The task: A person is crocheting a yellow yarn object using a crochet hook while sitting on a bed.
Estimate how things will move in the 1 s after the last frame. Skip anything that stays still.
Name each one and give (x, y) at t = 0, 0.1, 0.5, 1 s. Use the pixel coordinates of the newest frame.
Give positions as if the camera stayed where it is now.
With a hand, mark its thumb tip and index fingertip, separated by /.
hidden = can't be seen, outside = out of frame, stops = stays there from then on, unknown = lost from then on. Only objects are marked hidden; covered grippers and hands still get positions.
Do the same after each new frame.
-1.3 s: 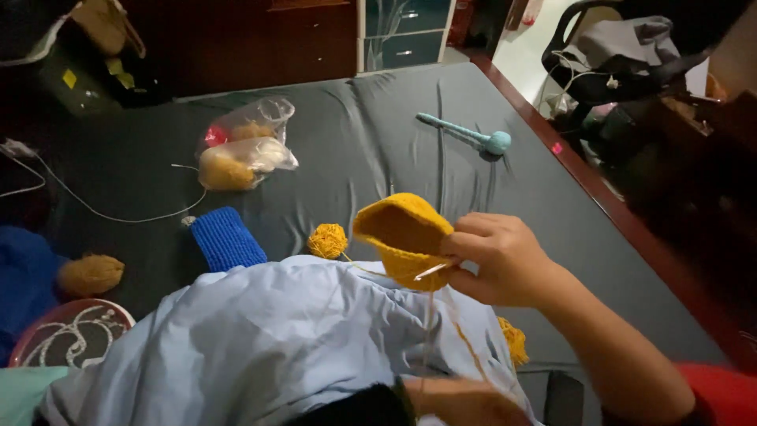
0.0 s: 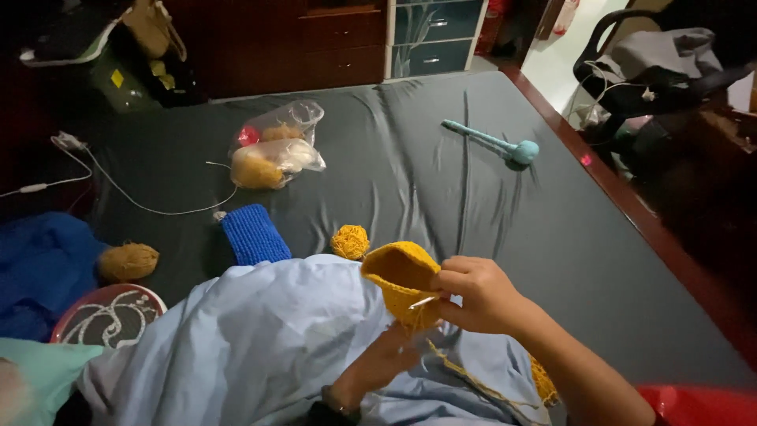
yellow crocheted piece: (405, 282) (403, 280) (412, 301) (399, 363)
metal crochet hook: (431, 299) (426, 299) (437, 317) (419, 355)
yellow yarn strand: (435, 350) (438, 350) (387, 349) (360, 360)
left hand: (381, 332)/(421, 311) (399, 355)/(432, 330) (375, 371)/(384, 355) (337, 389)/(347, 375)
right hand: (436, 297)/(437, 293) (428, 298)/(428, 291) (444, 320)/(447, 318) (431, 369)/(428, 365)

